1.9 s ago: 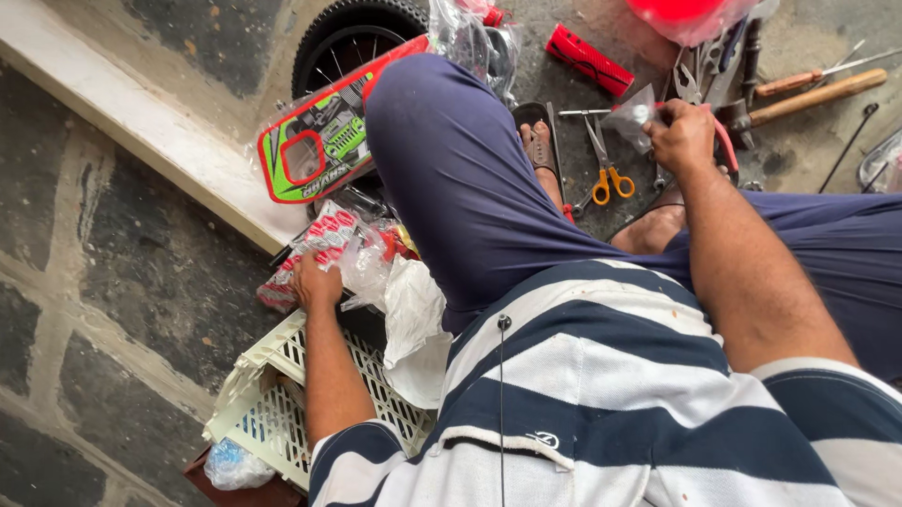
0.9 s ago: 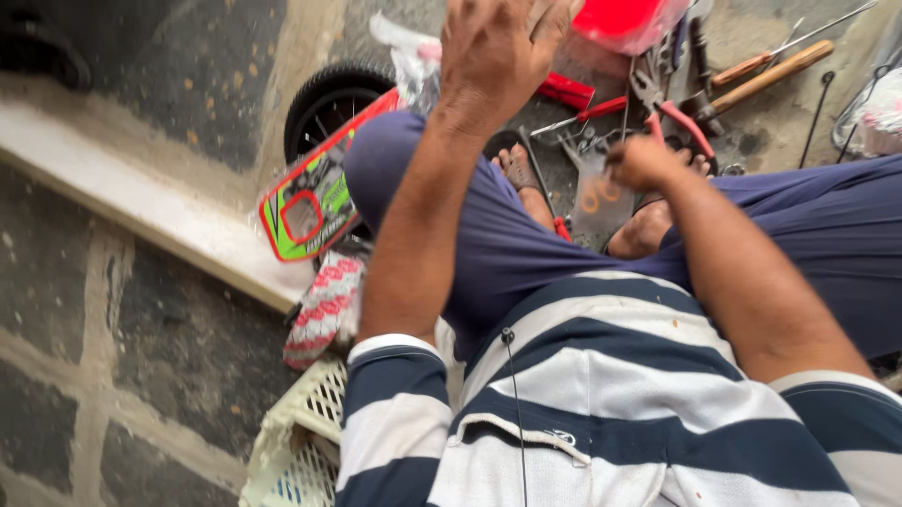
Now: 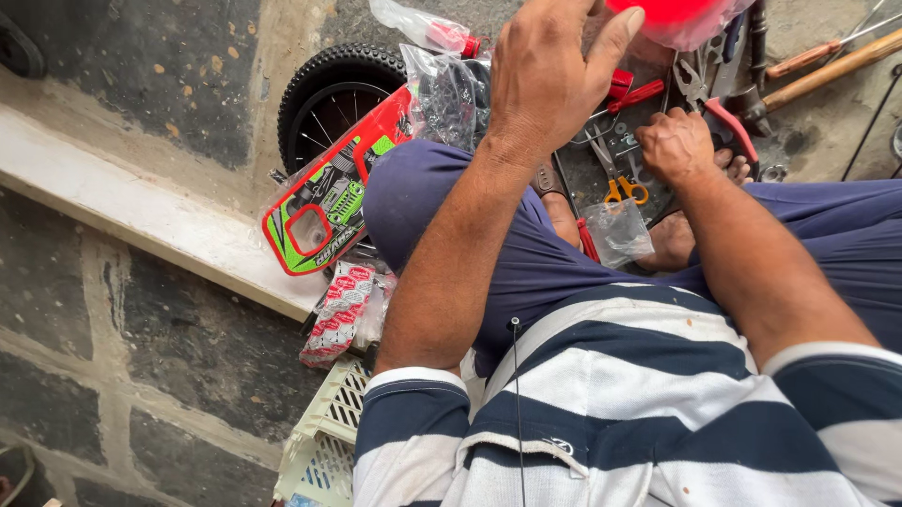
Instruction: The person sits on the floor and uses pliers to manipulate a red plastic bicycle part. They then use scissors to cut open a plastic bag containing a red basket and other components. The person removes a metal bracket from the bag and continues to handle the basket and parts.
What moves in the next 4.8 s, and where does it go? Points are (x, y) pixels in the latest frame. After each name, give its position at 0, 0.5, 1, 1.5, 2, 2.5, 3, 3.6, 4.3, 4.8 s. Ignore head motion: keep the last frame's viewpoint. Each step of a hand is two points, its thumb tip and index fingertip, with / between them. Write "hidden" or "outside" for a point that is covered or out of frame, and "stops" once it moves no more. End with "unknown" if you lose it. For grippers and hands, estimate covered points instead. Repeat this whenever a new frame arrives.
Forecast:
metal bracket with ring: hidden (622, 26) (568, 17) (578, 20) (592, 28) (612, 83) (606, 108) (592, 135) hidden hidden
left hand: (638, 18)/(605, 7) (654, 27)/(633, 25) outside/(601, 22) (600, 2)/(591, 15) (605, 25)/(596, 21) (598, 29)/(596, 12) (592, 59)/(603, 21) (582, 90)/(591, 66) (648, 160)/(667, 134) (608, 134)/(611, 117)
right hand: (650, 146)/(647, 146) (651, 46)/(649, 32) (621, 135)/(620, 125) (618, 139)/(625, 130) (633, 141)/(638, 136) (620, 145)/(629, 134) (619, 145)/(619, 140) (602, 159)/(602, 145) (667, 134)/(659, 124) (632, 140)/(618, 123)

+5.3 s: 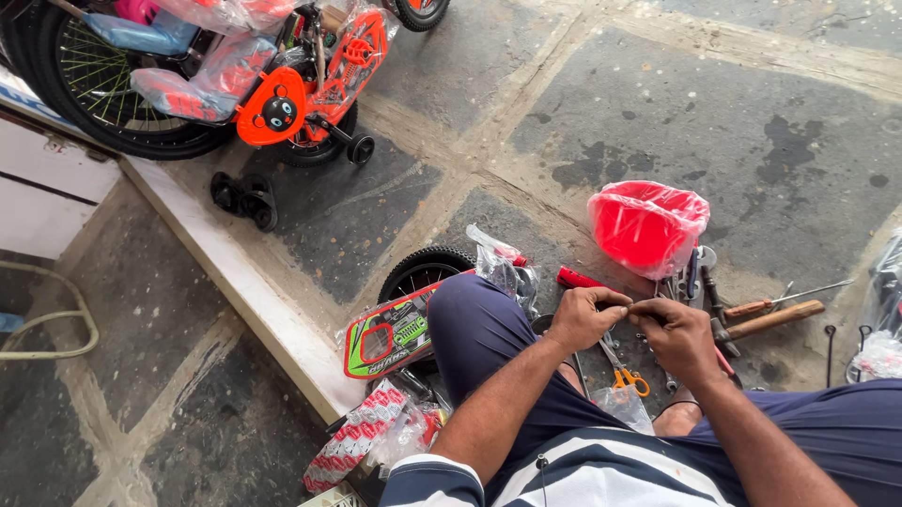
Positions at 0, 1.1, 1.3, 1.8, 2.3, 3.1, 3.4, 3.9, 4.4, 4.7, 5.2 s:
red plastic basket in clear wrap: (647, 227) (653, 230) (659, 230) (657, 273) (579, 392) (556, 404) (562, 401) (554, 394) (562, 374) (593, 375) (597, 371)
left hand: (624, 310)/(625, 302) (636, 211)/(597, 211) (660, 213)/(619, 211) (605, 251)/(613, 244) (523, 338)/(544, 330) (480, 285)/(496, 271) (526, 323)/(541, 304) (502, 375)/(487, 319) (476, 370)/(466, 362) (560, 401)/(522, 337) (511, 356)/(521, 323)
right hand: (635, 317)/(632, 308) (692, 297)/(688, 285) (679, 300)/(676, 292) (707, 280)/(700, 273) (645, 324)/(629, 312) (624, 342)/(629, 336) (626, 344)/(631, 338) (629, 354)/(641, 355) (594, 369)/(603, 348) (580, 416)/(564, 391) (617, 406)/(597, 383)

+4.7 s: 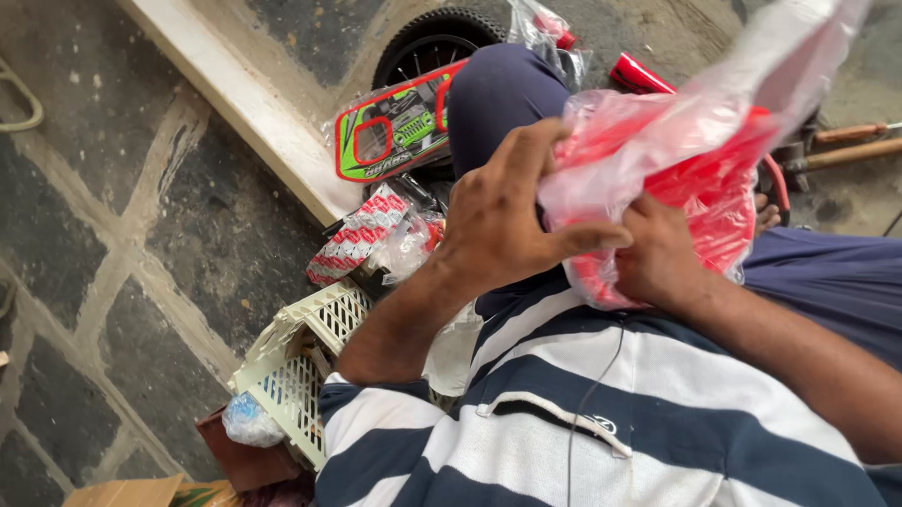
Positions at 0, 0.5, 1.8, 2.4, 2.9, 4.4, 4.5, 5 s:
red plastic basket in clear wrap: (662, 197) (656, 193) (559, 230) (634, 159) (672, 167) (712, 208) stops
left hand: (606, 233)/(559, 144) (532, 173)/(553, 124) (453, 277)/(450, 248) (627, 116)/(597, 58) (704, 115)/(704, 2) (680, 153)/(732, 126) stops
right hand: (604, 243)/(590, 216) (654, 233)/(634, 206) (667, 185)/(668, 154) (743, 113)/(759, 98) (794, 136)/(794, 105) (729, 178)/(718, 167) (733, 170)/(725, 159) (729, 176)/(723, 165)

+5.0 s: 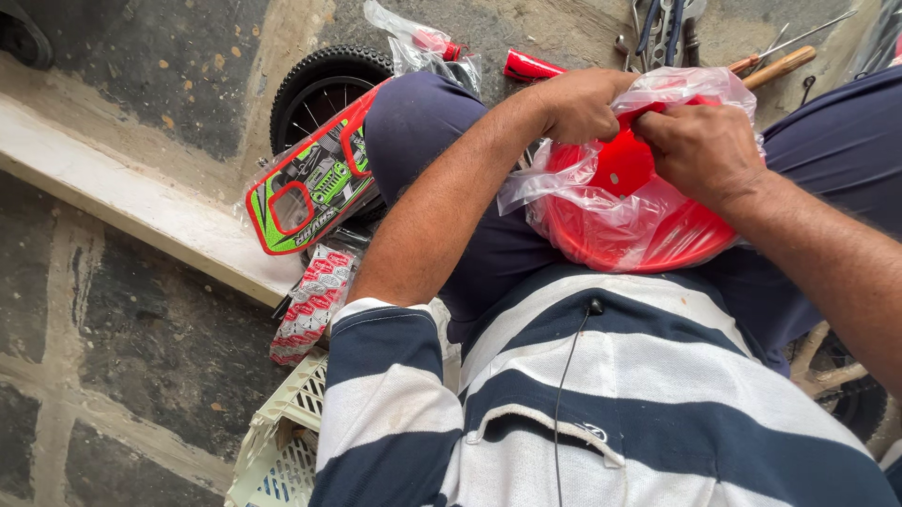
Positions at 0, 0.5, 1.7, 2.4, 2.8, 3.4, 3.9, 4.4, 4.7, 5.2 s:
red plastic basket in clear wrap: (641, 176) (637, 179) (758, 68) (781, 19) outside (811, 35) (588, 132) (655, 170) (666, 169) (664, 183)
metal bracket with ring: hidden hidden hidden hidden hidden hidden hidden (772, 179) (835, 95) (790, 118)
left hand: (607, 125)/(643, 95) (612, 131)/(640, 100) (713, 132)/(698, 107) outside outside outside/(655, 3) (590, 193)/(571, 200) (643, 225)/(616, 238) (649, 228)/(626, 242) (659, 247)/(635, 255)
right hand: (654, 142)/(646, 133) (633, 124)/(672, 102) (719, 145)/(751, 131) (573, 159)/(559, 139) (526, 222)/(505, 210) (550, 118)/(547, 77) (679, 184)/(678, 156) (847, 149)/(850, 147) outside (726, 38)/(747, 0)

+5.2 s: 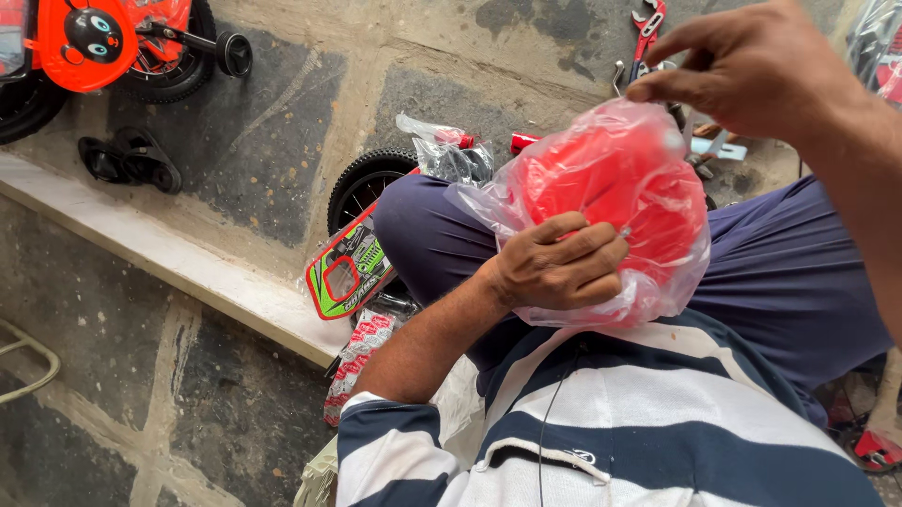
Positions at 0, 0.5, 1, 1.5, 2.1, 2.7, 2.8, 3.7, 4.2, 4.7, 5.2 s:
red plastic basket in clear wrap: (609, 211) (642, 220) (644, 207) (647, 217) (643, 204) (644, 207) (647, 206) (551, 132) (557, 81) (569, 101) (601, 152)
metal bracket with ring: (716, 146) (716, 146) (716, 146) (802, 131) (718, 208) (671, 193) (670, 192) (501, 83) (534, 60) (571, 78) (604, 120)
left hand: (616, 264)/(596, 273) (661, 311)/(646, 298) (645, 265)/(618, 273) (648, 259)/(624, 274) (653, 254)/(630, 263) (659, 260)/(638, 265) (653, 257)/(641, 265) (533, 125)/(507, 111) (544, 91)/(533, 93) (576, 124)/(565, 125) (607, 176)/(593, 179)
right hand: (641, 96)/(657, 65) (592, 96)/(606, 83) (671, 77)/(676, 68) (851, 111)/(856, 93) (754, 151)/(767, 133) (695, 140)/(712, 134) (696, 144)/(709, 140) (681, 127)/(683, 119) (627, 199)/(633, 196) (619, 181)/(621, 178) (745, 50)/(743, 42)

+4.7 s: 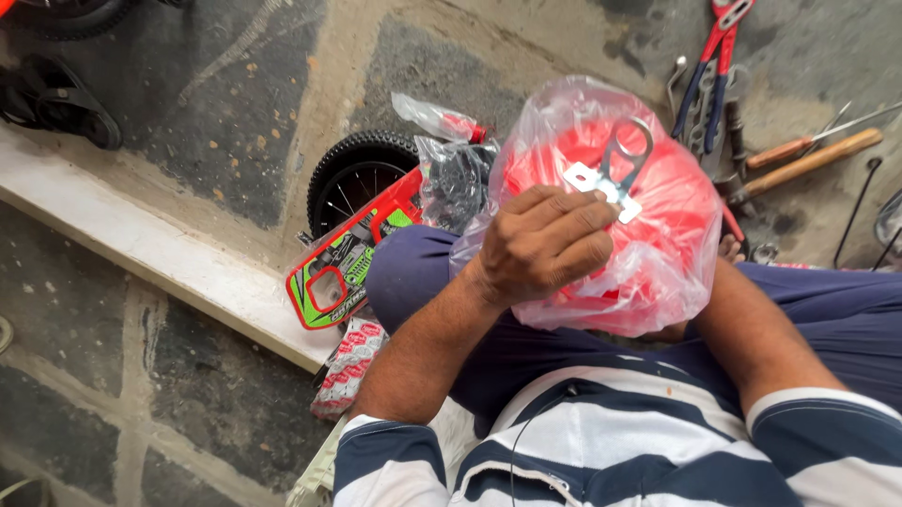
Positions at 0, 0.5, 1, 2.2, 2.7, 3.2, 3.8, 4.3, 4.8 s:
red plastic basket in clear wrap: (606, 208) (637, 292) (644, 309) (652, 306) (654, 305) (653, 305) (658, 302) (659, 307) (667, 311)
metal bracket with ring: (613, 172) (647, 251) (678, 299) (688, 310) (688, 306) (689, 308) (690, 311) (690, 315) (701, 334)
left hand: (611, 241)/(597, 240) (638, 318)/(622, 324) (652, 365)/(639, 367) (657, 360)/(641, 366) (658, 363)/(639, 365) (658, 364)/(639, 367) (658, 370)/(633, 373) (657, 376)/(632, 377) (663, 378)/(638, 378)
right hand: (634, 187)/(637, 183) (835, 127)/(836, 117) (692, 342)/(697, 331) (686, 348)/(697, 332) (687, 341)/(701, 325) (679, 345)/(703, 334) (684, 341)/(699, 328) (677, 349)/(702, 337) (712, 362)/(757, 333)

